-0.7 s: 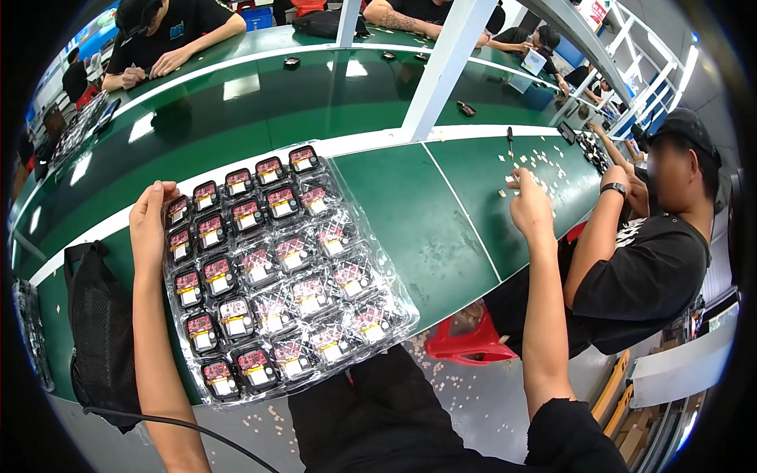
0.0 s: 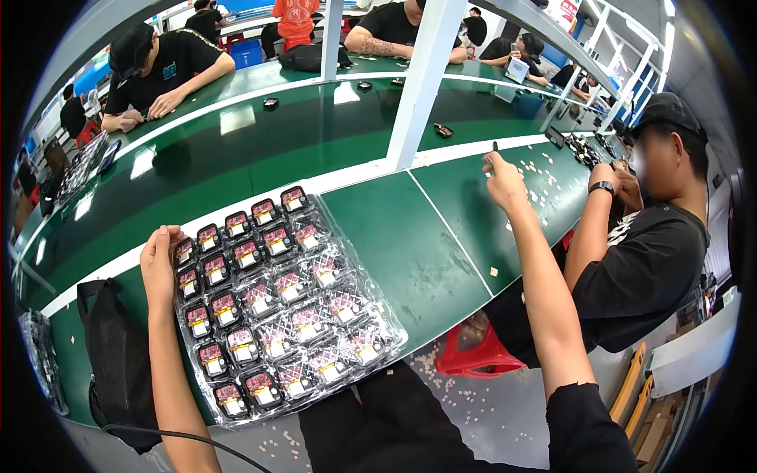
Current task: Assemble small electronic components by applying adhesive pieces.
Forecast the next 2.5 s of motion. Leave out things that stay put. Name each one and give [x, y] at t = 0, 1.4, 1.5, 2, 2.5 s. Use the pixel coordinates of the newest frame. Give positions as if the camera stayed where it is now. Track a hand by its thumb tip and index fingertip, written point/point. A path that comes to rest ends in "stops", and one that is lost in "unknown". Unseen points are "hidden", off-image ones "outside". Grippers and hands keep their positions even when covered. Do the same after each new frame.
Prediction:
black watch casing with circuit board and battery: [444, 131] [434, 280] [423, 297] [404, 341] [364, 427]
metal tweezers: hidden [468, 318] [462, 333] [457, 357] [419, 434]
left hand: [162, 227]/[178, 230] [143, 383]/[143, 376] [189, 430]/[195, 416] [376, 469]/[393, 453] [370, 444]/[344, 390]
right hand: [496, 172]/[488, 161] [431, 305]/[466, 244] [421, 320]/[455, 258] [406, 365]/[426, 297] [381, 441]/[355, 402]

